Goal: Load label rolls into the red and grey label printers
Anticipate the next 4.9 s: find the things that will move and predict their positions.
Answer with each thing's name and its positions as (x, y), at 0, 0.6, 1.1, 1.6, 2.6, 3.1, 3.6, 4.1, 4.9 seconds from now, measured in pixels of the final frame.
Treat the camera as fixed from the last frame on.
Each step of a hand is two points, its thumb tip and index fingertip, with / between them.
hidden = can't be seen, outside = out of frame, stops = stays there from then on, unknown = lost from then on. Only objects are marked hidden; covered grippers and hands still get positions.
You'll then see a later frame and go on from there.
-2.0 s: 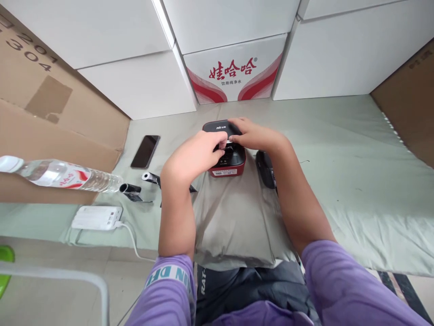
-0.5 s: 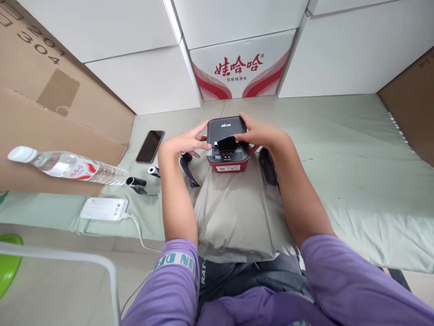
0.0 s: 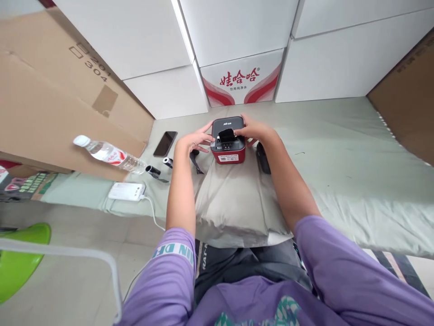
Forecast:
grey label printer: (262, 158) (262, 158) (262, 158) (273, 159) (268, 161) (270, 160) (271, 157) stops
black label roll with white end: hidden hidden hidden (277, 163) (277, 163) (277, 163) (277, 163) (271, 151) (274, 133)
left hand: (215, 142)/(214, 123) (216, 138)/(219, 133) (214, 136)/(216, 130) (259, 174)/(262, 155) (256, 179)/(258, 152) (255, 177)/(258, 151) (255, 176)/(258, 150) stops
right hand: (232, 136)/(236, 119) (233, 134)/(237, 136) (234, 132)/(240, 129) (276, 130)/(272, 136) (282, 134)/(275, 137) (280, 142)/(277, 134) (281, 141)/(279, 137) (273, 145)/(274, 144) (275, 139)/(279, 128)

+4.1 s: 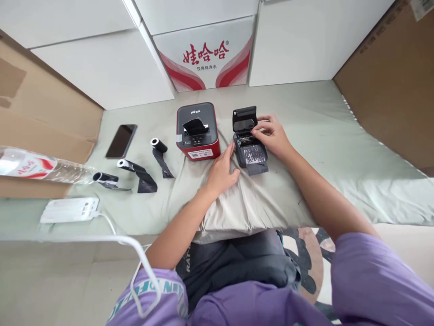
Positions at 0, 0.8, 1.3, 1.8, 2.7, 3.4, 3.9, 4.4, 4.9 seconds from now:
grey label printer: (250, 145) (248, 147) (249, 145) (251, 143) (245, 118) (249, 144) (246, 146) (247, 145) (247, 139)
black label roll with white end: (159, 146) (159, 146) (159, 146) (159, 146) (155, 139) (276, 123) (255, 132) (252, 137) (248, 145)
black label roll with white end: (248, 141) (250, 120) (165, 156) (186, 174) (172, 155) stops
right hand: (250, 134)/(251, 133) (251, 128)/(255, 114) (170, 160)/(162, 152) (165, 155)/(159, 148) (155, 144)/(156, 130) (281, 110)/(267, 112) (253, 139)/(248, 126) (249, 139)/(245, 138) (249, 122)/(248, 111)

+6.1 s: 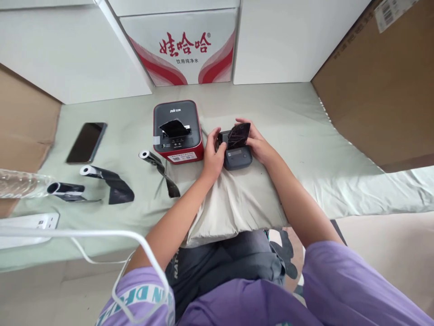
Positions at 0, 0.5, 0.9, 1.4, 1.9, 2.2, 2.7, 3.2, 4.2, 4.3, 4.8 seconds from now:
left hand: (225, 140)/(220, 128) (228, 142)/(228, 130) (161, 126)/(143, 95) unknown
right hand: (238, 142)/(235, 120) (239, 141)/(237, 120) (245, 131)/(247, 118) (243, 129)/(246, 119) (243, 134)/(245, 120) (241, 132)/(243, 120) (240, 131)/(242, 120) stops

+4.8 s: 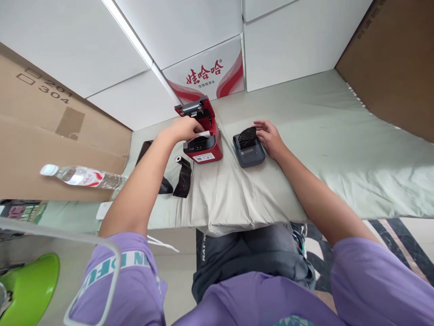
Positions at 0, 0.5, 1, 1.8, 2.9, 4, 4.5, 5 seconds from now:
black label roll with white end: (184, 166) (184, 166) (184, 166) (168, 142) (197, 138) (195, 131) stops
white label roll with black strip: (202, 135) (183, 149) (165, 162) (169, 163) stops
right hand: (254, 134)/(253, 124) (252, 134)/(253, 124) (254, 129)/(254, 123) (253, 130)/(254, 123) (256, 127)/(255, 122) (211, 95)/(206, 105) (211, 115)/(212, 110) (209, 121)/(209, 115)

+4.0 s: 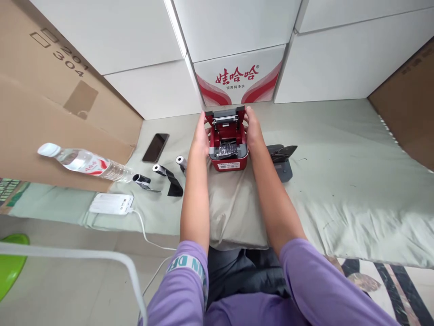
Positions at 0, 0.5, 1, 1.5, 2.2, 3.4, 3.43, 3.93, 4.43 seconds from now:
left hand: (202, 108)/(213, 116) (213, 129)/(211, 118) (216, 134)/(216, 129) (199, 105)/(202, 103) (264, 169)/(261, 154) (263, 173)/(261, 157) stops
right hand: (250, 102)/(237, 110) (239, 122)/(239, 116) (237, 127)/(236, 121) (252, 115)/(246, 80) (285, 149)/(282, 143) (297, 154)/(294, 149) (297, 155)/(294, 149) (308, 151)/(303, 146) (286, 149)/(279, 147)

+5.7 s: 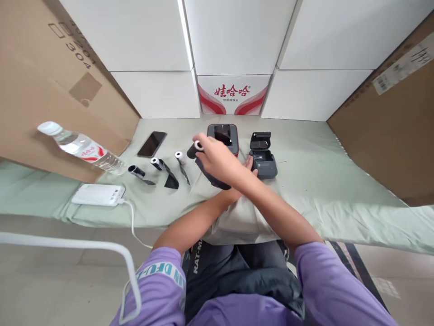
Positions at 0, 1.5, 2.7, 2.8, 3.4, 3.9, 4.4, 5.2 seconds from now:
black label roll with white end: (196, 149) (195, 164) stops
thin black label roll: (137, 171) (245, 149) (261, 156) (261, 157) (265, 158) stops
right hand: (201, 153)/(194, 145) (239, 146)/(231, 140) (258, 153)/(258, 154) (259, 152)/(260, 150) (267, 155)/(263, 146) (267, 158)/(264, 145) (274, 149)/(272, 141) (271, 150)/(271, 142)

